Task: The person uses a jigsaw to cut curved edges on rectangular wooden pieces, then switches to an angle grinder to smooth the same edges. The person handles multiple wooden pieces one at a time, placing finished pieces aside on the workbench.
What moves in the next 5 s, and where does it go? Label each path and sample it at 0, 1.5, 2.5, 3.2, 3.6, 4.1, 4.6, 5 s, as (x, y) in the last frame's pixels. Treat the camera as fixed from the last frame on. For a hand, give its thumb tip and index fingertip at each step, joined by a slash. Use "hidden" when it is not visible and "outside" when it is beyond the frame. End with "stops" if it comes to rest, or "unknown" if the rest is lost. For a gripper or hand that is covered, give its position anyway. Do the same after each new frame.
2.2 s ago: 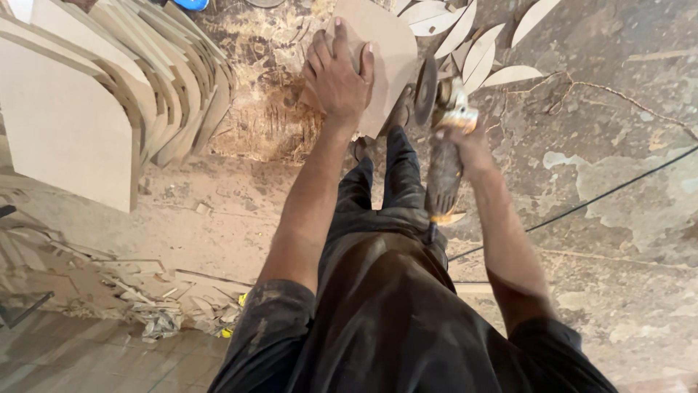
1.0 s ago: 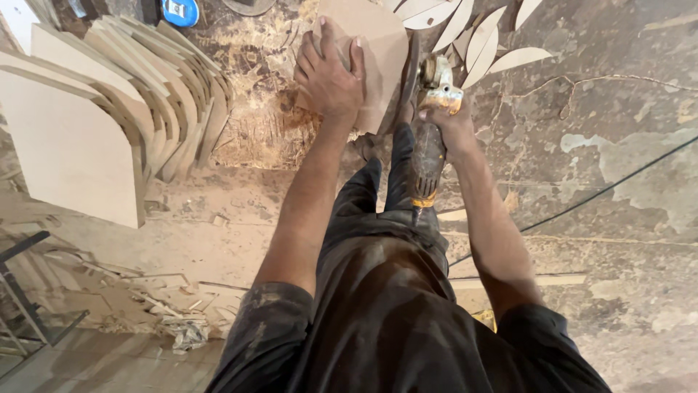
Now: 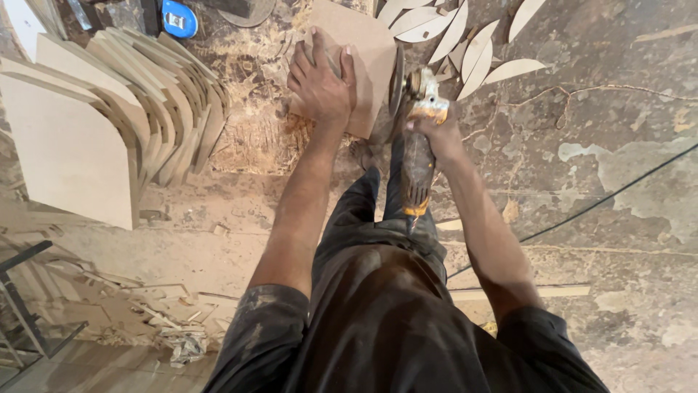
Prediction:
angle grinder: (421, 136) (456, 143) (428, 149) (435, 139) (406, 176) (474, 175) (541, 127) (559, 81)
wooden piece with a rounded corner: (346, 67) (361, 68) (351, 72) (351, 75) (349, 71) (340, 66) (368, 82) (367, 64)
left hand: (345, 43)/(312, 21) (374, 56)/(365, 20) (354, 53)/(327, 23) (353, 53)/(327, 23) (348, 50)/(319, 23) (367, 101)/(366, 55) (340, 132)/(338, 85) (342, 129)/(348, 87)
right hand: (411, 121)/(415, 105) (447, 139)/(459, 105) (420, 138)/(427, 117) (420, 131)/(439, 103) (396, 168)/(409, 149) (475, 166)/(474, 156) (556, 106)/(546, 100) (571, 62)/(552, 57)

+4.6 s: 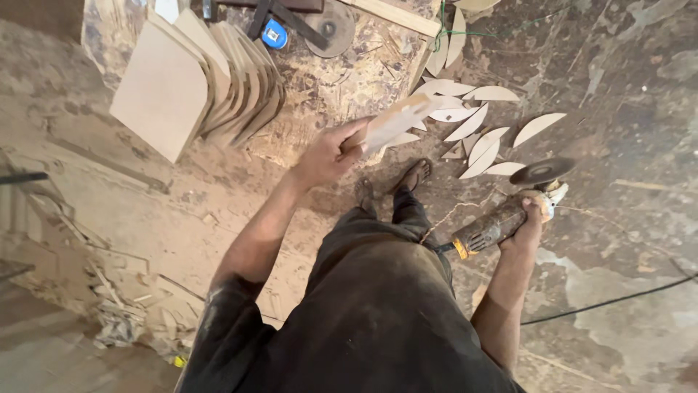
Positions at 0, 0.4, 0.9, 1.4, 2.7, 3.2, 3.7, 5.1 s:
angle grinder: (515, 212) (534, 180) (513, 194) (470, 183) (448, 188) (419, 197) (394, 205) (465, 217)
wooden piece with a rounded corner: (393, 123) (396, 111) (374, 122) (389, 111) hidden hidden (387, 126) (386, 104)
left hand: (360, 152)/(371, 118) (362, 151)/(377, 121) (386, 158)/(382, 129) (394, 107)/(385, 79) unknown
right hand: (529, 198)/(523, 192) (545, 167)/(534, 161) (520, 184)/(518, 173) (462, 177)/(475, 153) (442, 180)/(458, 159) (414, 186)/(424, 175) (391, 196)/(402, 186) (473, 203)/(473, 198)

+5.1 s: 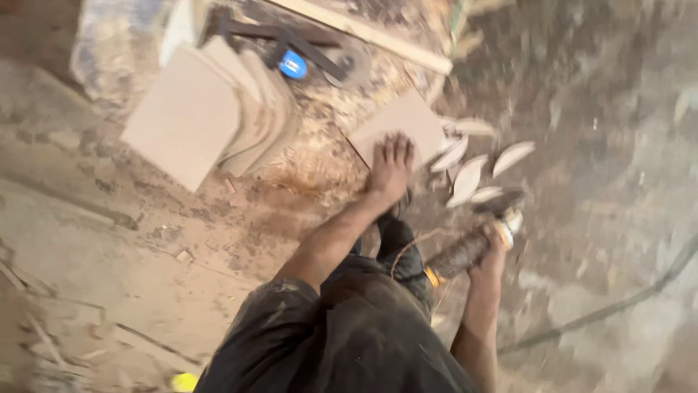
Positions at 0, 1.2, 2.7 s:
angle grinder: (480, 240) (494, 252) (546, 279)
wooden piece with a rounded corner: (397, 133) outside hidden
wooden piece with a rounded corner: (182, 118) hidden (292, 132)
left hand: (406, 171)/(411, 141) outside (330, 114)/(321, 89)
right hand: (487, 226)/(485, 221) (518, 238)/(518, 232) (572, 277)/(568, 266)

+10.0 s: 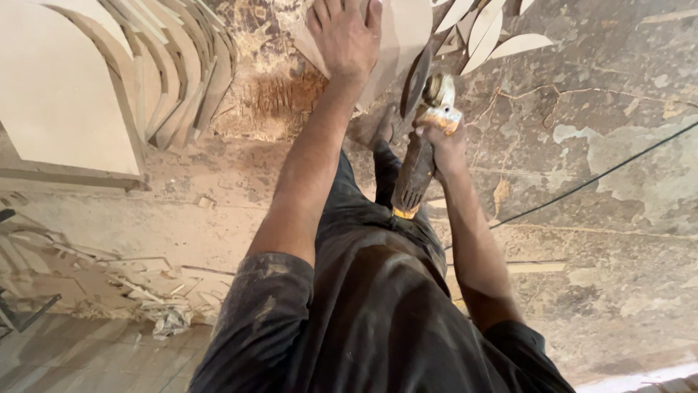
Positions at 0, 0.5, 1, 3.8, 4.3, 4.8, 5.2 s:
angle grinder: (428, 140) (453, 113) (435, 138) (480, 115) (434, 140) (407, 163) (441, 128)
right hand: (423, 132)/(430, 112) (445, 103)/(451, 82) (433, 129)/(437, 108) (465, 109)/(485, 67) (428, 133)/(437, 114) (407, 153)/(414, 137) (437, 116)/(452, 92)

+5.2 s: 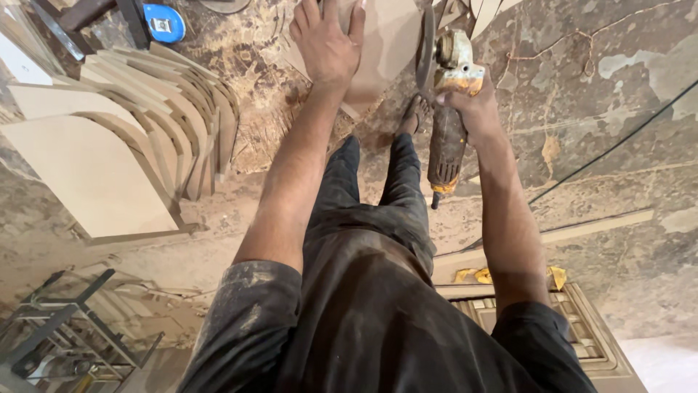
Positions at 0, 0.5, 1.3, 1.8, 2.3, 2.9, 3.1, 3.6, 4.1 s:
angle grinder: (453, 107) (423, 135) (483, 151) (603, 109) (605, 51) (578, 45) (606, 39) (601, 67) (620, 67)
wooden piece with a rounded corner: (360, 46) (356, 45) (351, 22) (342, 6) outside outside outside hidden hidden
wooden piece with a rounded corner: (89, 178) (89, 178) (89, 178) (89, 178) (89, 178) (89, 178) (89, 178) (89, 178) (110, 163)
left hand: (362, 4)/outside outside (386, 82)/(377, 29) (326, 50)/outside (109, 0)/outside outside outside (183, 156)/(64, 143) (161, 154)/(54, 167)
right hand: (445, 96)/(455, 67) (416, 126)/(422, 108) (491, 138)/(490, 124) (631, 89)/(624, 75) (642, 19)/(629, 2) (614, 5)/outside (650, 1)/outside (636, 47)/(634, 14) (670, 36)/(661, 14)

